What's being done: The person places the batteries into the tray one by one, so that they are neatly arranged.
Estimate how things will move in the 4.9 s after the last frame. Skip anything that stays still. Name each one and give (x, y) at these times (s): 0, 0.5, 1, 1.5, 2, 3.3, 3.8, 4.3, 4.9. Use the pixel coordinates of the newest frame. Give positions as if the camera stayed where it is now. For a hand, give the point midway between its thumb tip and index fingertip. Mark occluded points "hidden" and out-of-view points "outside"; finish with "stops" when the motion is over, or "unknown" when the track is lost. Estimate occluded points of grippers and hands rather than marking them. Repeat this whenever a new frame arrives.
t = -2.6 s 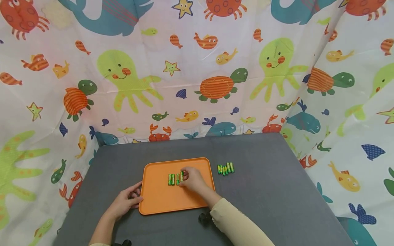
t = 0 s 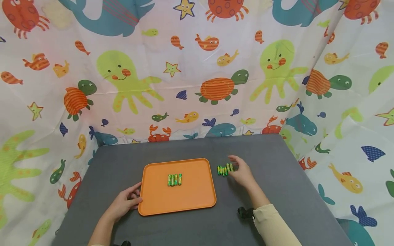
green and yellow battery: (232, 167) (232, 169) (234, 171) (233, 164) (215, 163) (183, 179) (182, 179) (186, 179) (186, 179)
right hand: (230, 164) (232, 169) (233, 169) (233, 162) (214, 161) (182, 178) (181, 177) (189, 168) (205, 160)

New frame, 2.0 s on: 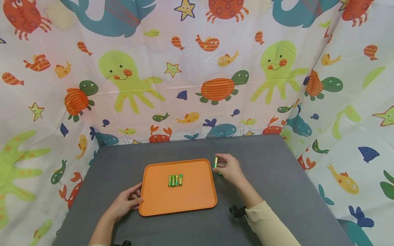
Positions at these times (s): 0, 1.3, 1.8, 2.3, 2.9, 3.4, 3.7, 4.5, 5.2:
green and yellow battery: (216, 163) (183, 179) stops
right hand: (215, 161) (183, 178) (182, 178) (190, 169) (206, 161) (222, 163) (228, 168) (230, 170) (227, 164)

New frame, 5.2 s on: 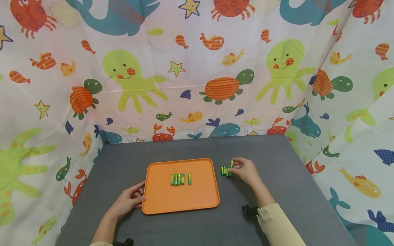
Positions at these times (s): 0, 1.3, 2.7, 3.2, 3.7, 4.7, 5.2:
green and yellow battery: (232, 165) (198, 171) (190, 180) stops
right hand: (231, 164) (198, 171) (196, 173) (213, 165) (226, 168) (231, 173) (231, 168)

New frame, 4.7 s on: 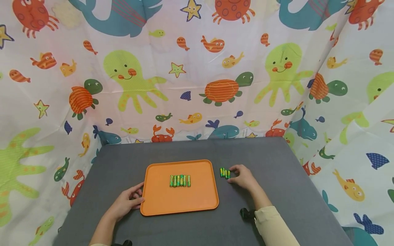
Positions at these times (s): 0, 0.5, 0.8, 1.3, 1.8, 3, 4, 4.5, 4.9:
green and yellow battery: (229, 174) (230, 170) (225, 168) (213, 171) (204, 172) (190, 181) stops
right hand: (230, 174) (230, 169) (226, 168) (214, 170) (205, 171) (191, 181) (200, 171) (214, 168) (225, 171)

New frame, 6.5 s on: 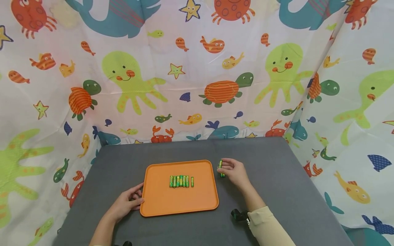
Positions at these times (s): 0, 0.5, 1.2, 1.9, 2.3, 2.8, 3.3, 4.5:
green and yellow battery: (220, 165) (208, 167) (198, 176) (192, 181) stops
right hand: (221, 164) (209, 166) (199, 175) (193, 182) (194, 181) (201, 173) (212, 168) (224, 173)

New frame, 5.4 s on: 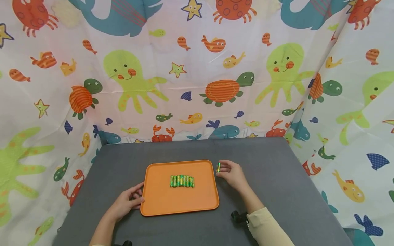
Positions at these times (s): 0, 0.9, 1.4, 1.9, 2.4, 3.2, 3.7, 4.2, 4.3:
green and yellow battery: (219, 167) (202, 175) (197, 180) stops
right hand: (218, 167) (202, 174) (197, 180) (198, 180) (206, 171) (221, 171) (222, 174) (222, 171) (220, 170)

